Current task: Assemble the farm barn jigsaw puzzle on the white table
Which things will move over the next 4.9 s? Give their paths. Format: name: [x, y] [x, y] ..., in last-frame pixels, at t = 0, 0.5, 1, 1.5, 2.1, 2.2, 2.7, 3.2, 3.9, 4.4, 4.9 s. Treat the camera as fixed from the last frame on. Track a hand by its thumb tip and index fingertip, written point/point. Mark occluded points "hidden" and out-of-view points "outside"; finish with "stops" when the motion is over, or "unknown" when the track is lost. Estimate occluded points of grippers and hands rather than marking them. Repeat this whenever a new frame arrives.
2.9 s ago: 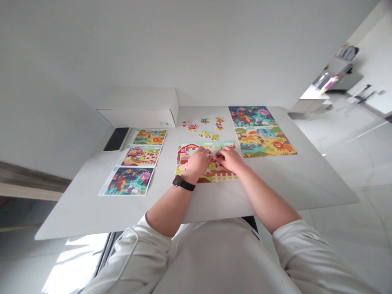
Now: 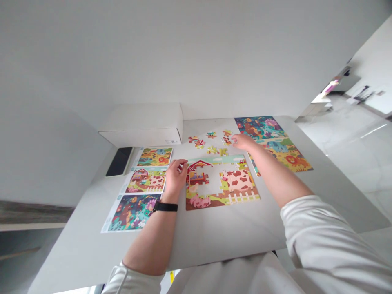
red and white puzzle piece: [228, 140] [228, 140] [228, 141] [231, 141] [218, 176] [217, 176] [207, 170] [211, 172] [211, 177] stops
left hand: [185, 164]/[187, 163] [185, 164]/[188, 164] [186, 165]/[188, 164] [188, 165]/[191, 164] [212, 177]/[211, 178] [212, 178]/[210, 180] [205, 171]/[200, 176] [207, 172]/[203, 176] [200, 179]/[205, 176] [204, 181]/[209, 179] [205, 181]/[210, 179]
right hand: [233, 145]/[230, 140] [229, 146]/[227, 139] [229, 147]/[228, 141] [231, 141]/[233, 139] [220, 174]/[218, 165] [218, 175]/[217, 166] [229, 163]/[229, 161] [221, 177]/[216, 172] [221, 179]/[215, 177] [220, 180]/[215, 178] [229, 174]/[219, 177]

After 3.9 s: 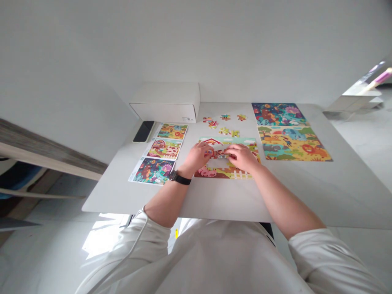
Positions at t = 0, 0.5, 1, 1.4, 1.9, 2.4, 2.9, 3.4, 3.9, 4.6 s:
teal patterned puzzle piece: [225, 117] [225, 117] [225, 117] [225, 117] [225, 117] [225, 117] [225, 117] [224, 118] [225, 116] [232, 142]
left hand: [209, 154]/[214, 152] [212, 157]/[217, 156] [213, 157]/[218, 156] [215, 166]/[218, 156] [215, 172]/[220, 155] [212, 156]/[212, 146] [198, 141]/[197, 136] [198, 139]/[200, 137] [199, 138]/[201, 137] [216, 146]/[215, 147]
right hand: [228, 157]/[223, 155] [228, 158]/[223, 156] [237, 154]/[227, 156] [234, 156]/[227, 158] [234, 171]/[230, 157] [236, 161]/[232, 152] [236, 127]/[235, 127] [224, 123]/[226, 119] [224, 121]/[228, 115] [236, 147]/[239, 144]

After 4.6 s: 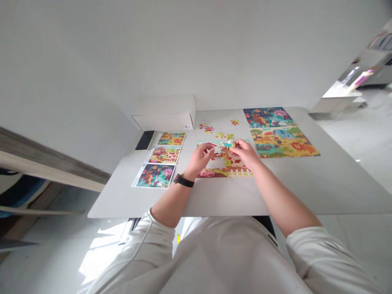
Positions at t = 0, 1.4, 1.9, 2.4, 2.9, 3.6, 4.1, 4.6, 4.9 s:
teal patterned puzzle piece: [227, 145] [219, 151] [218, 157] [219, 162] stops
left hand: [213, 150]/[212, 150] [215, 152]/[213, 157] [210, 154]/[210, 150] [217, 165]/[218, 159] [217, 166]/[218, 162] [217, 166]/[219, 163] [216, 167]/[218, 162] stops
right hand: [231, 149]/[233, 146] [226, 158]/[221, 155] [226, 163]/[222, 159] [225, 169]/[222, 166] [225, 168]/[221, 167] [226, 167]/[222, 167] [225, 168]/[223, 167] [226, 174]/[222, 163] [227, 172]/[223, 163]

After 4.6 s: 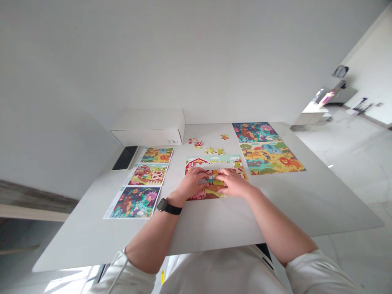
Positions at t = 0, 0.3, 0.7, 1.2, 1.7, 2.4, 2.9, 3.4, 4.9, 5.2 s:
red and yellow barn puzzle piece: [198, 144] [198, 144] [198, 144] [199, 145] [199, 144] [218, 166] [206, 168] [206, 166] [210, 168] [210, 168]
left hand: [207, 184]/[210, 179] [207, 183]/[210, 176] [180, 161]/[181, 157] [180, 163]/[182, 157] [182, 162]/[184, 157] [202, 166]/[201, 163] [207, 168]/[202, 170] [204, 167]/[200, 169] [206, 169]/[209, 166] [208, 171]/[211, 167]
right hand: [218, 192]/[213, 181] [219, 191]/[214, 180] [216, 158]/[214, 154] [201, 149]/[203, 146] [202, 145]/[202, 143] [220, 163]/[221, 156] [219, 165]/[218, 158] [216, 172]/[211, 170] [217, 168]/[213, 165] [217, 168]/[212, 166]

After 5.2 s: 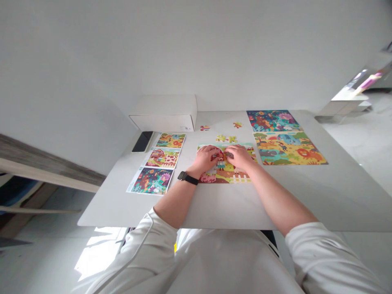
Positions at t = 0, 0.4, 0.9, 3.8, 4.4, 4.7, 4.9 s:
red and white striped puzzle piece: [205, 127] [205, 127] [205, 127] [204, 127] [227, 136] [219, 145] [218, 146]
right hand: [227, 156]/[223, 153] [227, 155]/[222, 153] [227, 155]/[222, 153] [203, 131]/[204, 128] [229, 140]/[233, 140] [222, 148]/[227, 148] [219, 151]/[223, 150]

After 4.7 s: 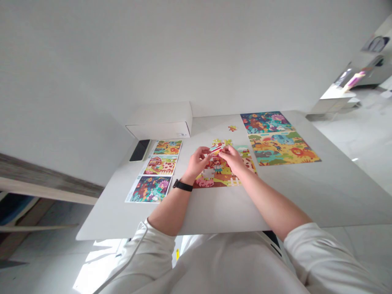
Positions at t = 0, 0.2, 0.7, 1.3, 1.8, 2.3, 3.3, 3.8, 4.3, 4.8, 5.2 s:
red and white striped puzzle piece: [216, 149] [214, 151] [214, 150] [215, 150] [207, 148] [204, 155] [206, 160] stops
left hand: [212, 155]/[210, 151] [212, 153]/[208, 152] [209, 151]/[208, 151] [210, 159]/[209, 151] [205, 155]/[204, 146] [196, 157]/[200, 149] [197, 160]/[204, 159] [199, 161]/[207, 161] [204, 159]/[209, 154] [215, 179]/[217, 159] [212, 177]/[216, 158]
right hand: [218, 152]/[223, 152] [216, 155]/[220, 154] [217, 155]/[218, 153] [218, 154]/[219, 153] [217, 154]/[214, 146] [213, 157]/[209, 156] [211, 161]/[209, 160] [211, 162]/[211, 163] [227, 157]/[222, 148] [242, 180]/[235, 161] [239, 178]/[233, 161]

